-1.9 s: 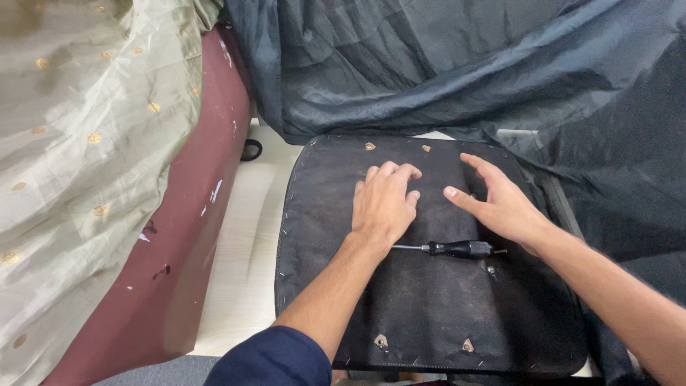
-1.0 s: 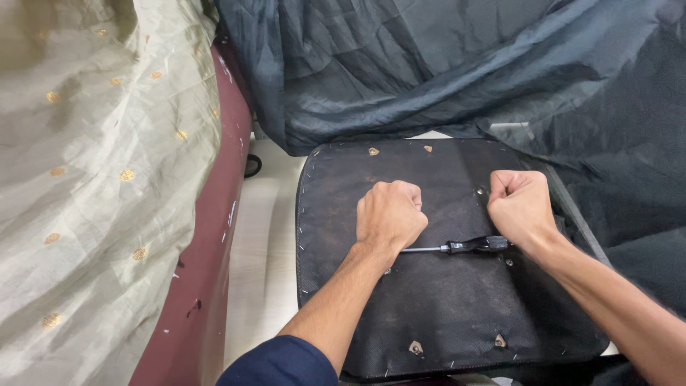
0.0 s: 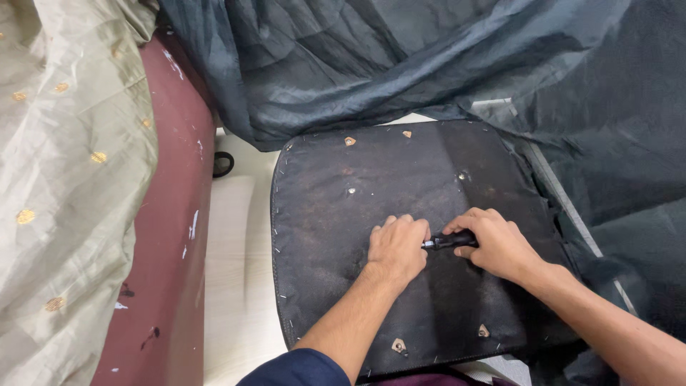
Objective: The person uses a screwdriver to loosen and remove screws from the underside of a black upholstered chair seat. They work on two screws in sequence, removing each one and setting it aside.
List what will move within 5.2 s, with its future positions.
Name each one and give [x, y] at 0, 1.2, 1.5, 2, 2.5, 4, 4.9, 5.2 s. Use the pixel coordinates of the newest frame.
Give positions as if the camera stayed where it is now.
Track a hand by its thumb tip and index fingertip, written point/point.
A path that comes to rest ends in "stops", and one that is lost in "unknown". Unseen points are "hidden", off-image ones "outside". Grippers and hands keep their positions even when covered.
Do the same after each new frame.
black-handled screwdriver: [439, 242] [557, 166] [564, 187] [534, 157] [515, 138] [508, 142] [501, 137] [505, 137]
left hand: [420, 252]/[424, 241] [493, 236]/[491, 206] [482, 237]/[482, 223] [449, 219]/[439, 203] [463, 223]/[455, 177] stops
right hand: [456, 255]/[447, 230] [579, 143]/[605, 127] [574, 150]/[580, 138] [544, 144]/[584, 119] [518, 128]/[561, 97] [507, 132]/[543, 109] [501, 126]/[519, 96] [500, 130]/[526, 100]

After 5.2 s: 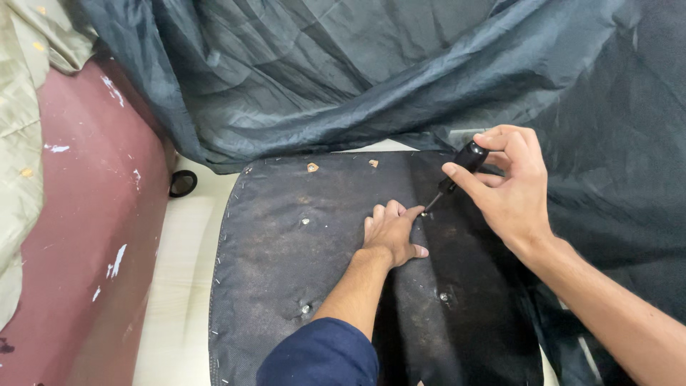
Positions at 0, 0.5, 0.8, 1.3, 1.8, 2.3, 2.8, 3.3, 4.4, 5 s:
right hand: [452, 171]/[478, 143] [459, 167]/[479, 143] [463, 166]/[481, 139] [470, 168]/[483, 141] [468, 166]/[480, 143] [465, 167]/[477, 142] [467, 164]/[476, 143] [473, 158]/[480, 142] [476, 169]/[488, 145] [469, 169]/[481, 142]

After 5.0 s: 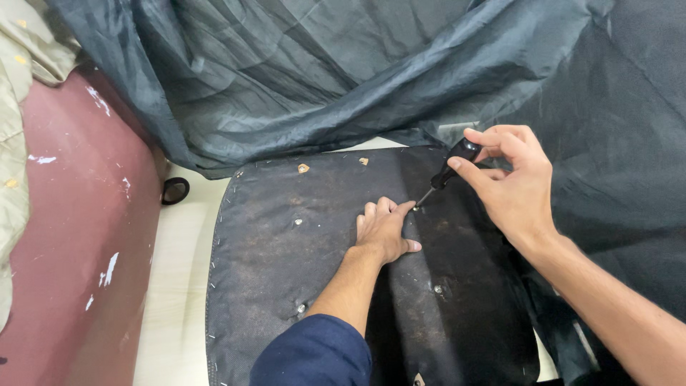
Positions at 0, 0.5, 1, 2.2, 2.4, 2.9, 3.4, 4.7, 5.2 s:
right hand: [456, 163]/[466, 135] [453, 164]/[460, 138] [457, 162]/[457, 134] [457, 160]/[461, 138] [462, 164]/[461, 137] [451, 165]/[451, 136] [453, 164]/[455, 138] [454, 159]/[462, 140] [460, 163]/[461, 131]

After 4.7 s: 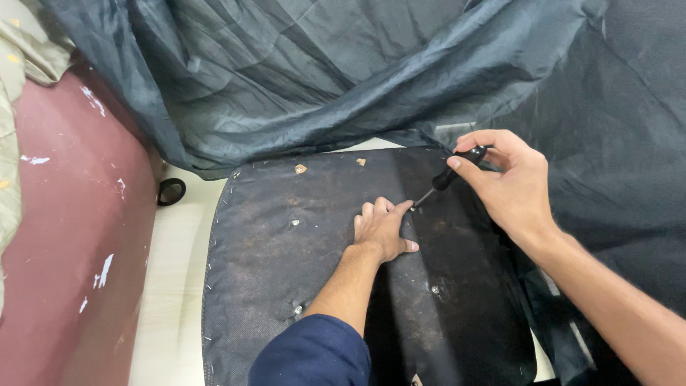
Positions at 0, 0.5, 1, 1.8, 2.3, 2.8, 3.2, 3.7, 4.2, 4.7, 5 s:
right hand: [452, 158]/[460, 139] [457, 163]/[459, 130] [463, 165]/[459, 129] [456, 164]/[455, 126] [455, 164]/[449, 133] [458, 163]/[458, 134] [451, 163]/[450, 137] [458, 157]/[457, 122] [462, 157]/[457, 131] [457, 160]/[451, 135] [460, 155]/[461, 128]

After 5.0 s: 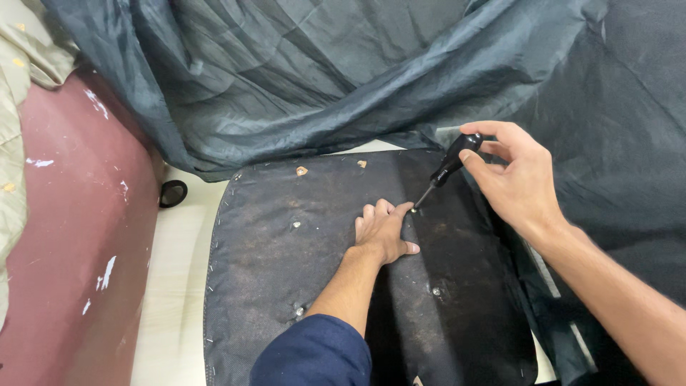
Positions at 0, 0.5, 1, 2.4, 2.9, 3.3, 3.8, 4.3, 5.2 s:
right hand: [462, 155]/[463, 129] [457, 157]/[458, 132] [456, 158]/[457, 131] [454, 156]/[463, 140] [467, 150]/[463, 131] [459, 153]/[461, 137] [456, 162]/[452, 134] [456, 157]/[451, 129] [440, 152]/[443, 127]

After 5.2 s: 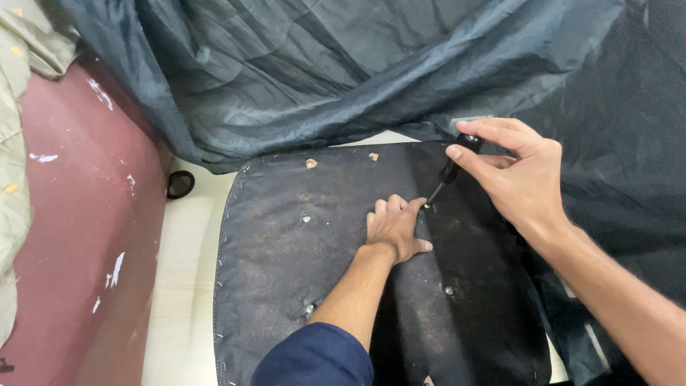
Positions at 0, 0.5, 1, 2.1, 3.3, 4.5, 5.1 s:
right hand: [456, 150]/[459, 124] [464, 152]/[462, 115] [456, 162]/[460, 135] [463, 154]/[470, 123] [454, 151]/[462, 124] [467, 147]/[479, 114] [465, 151]/[472, 119]

